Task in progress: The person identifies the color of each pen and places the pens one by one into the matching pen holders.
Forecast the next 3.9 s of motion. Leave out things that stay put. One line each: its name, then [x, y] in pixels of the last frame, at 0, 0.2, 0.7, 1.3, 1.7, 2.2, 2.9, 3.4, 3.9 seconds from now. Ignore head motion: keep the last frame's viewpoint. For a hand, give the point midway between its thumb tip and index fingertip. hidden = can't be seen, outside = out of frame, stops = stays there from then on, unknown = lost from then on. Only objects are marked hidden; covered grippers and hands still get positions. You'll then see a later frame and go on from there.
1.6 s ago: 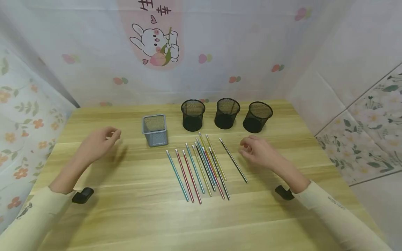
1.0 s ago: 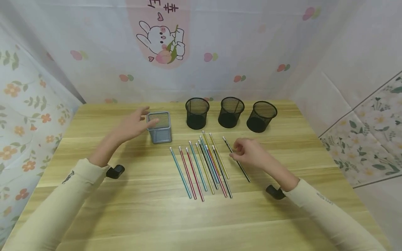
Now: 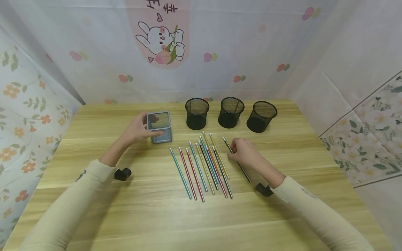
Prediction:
black pencil: [237, 160] [237, 159] [237, 159] [239, 159] [241, 157] [244, 152] [251, 144] [254, 137] [259, 128]
right hand: [233, 152] [235, 152] [235, 153] [236, 153] [238, 150] [242, 146] [250, 137] [255, 131] [261, 123]

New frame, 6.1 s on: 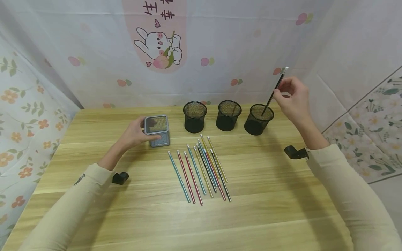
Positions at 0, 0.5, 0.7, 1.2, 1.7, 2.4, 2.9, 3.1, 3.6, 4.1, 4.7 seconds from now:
black pencil: [274, 92] [272, 95] [268, 102] [259, 111] [254, 113] stops
right hand: [280, 88] [278, 91] [273, 96] [263, 106] [258, 111] [258, 110] [247, 114] [240, 119] [226, 132] [220, 140] [215, 142]

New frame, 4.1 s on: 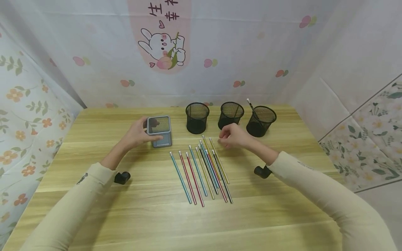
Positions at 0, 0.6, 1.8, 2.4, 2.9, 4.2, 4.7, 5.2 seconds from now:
yellow pencil: [219, 160] [219, 160] [226, 161] [234, 154] [239, 138] [248, 92] [241, 98] [233, 114]
right hand: [222, 141] [217, 143] [221, 145] [229, 139] [235, 121] [252, 78] [247, 86] [234, 107]

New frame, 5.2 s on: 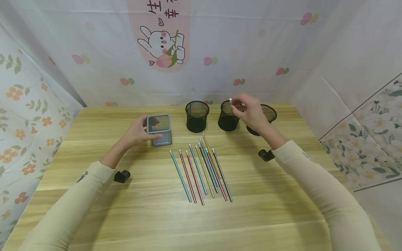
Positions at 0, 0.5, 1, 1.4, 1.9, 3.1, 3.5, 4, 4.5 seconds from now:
right hand: [234, 105] [231, 109] [232, 110] [232, 116] [229, 122] [219, 154] [219, 159] stops

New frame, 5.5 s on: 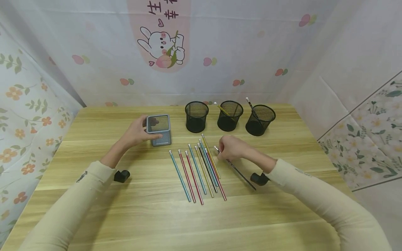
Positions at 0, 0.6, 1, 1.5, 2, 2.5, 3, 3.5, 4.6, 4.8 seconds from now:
black pencil: [235, 168] [237, 158] [236, 153] [230, 145] [223, 138] [214, 126] [210, 115] [208, 108] [205, 100] [208, 98]
right hand: [225, 156] [227, 146] [226, 141] [225, 135] [219, 128] [214, 118] [214, 107] [214, 101] [213, 94] [216, 91]

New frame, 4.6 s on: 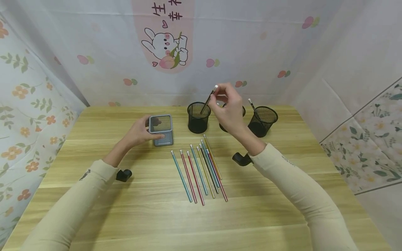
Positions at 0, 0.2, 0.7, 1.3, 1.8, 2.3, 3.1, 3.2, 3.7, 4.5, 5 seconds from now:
black pencil: [208, 100] [211, 98] [242, 83] [274, 87] [269, 107] [265, 116] [256, 112] stops
right hand: [215, 95] [219, 92] [252, 74] [283, 75] [274, 95] [268, 107] [268, 106] [268, 106] [259, 107] [235, 125] [229, 137]

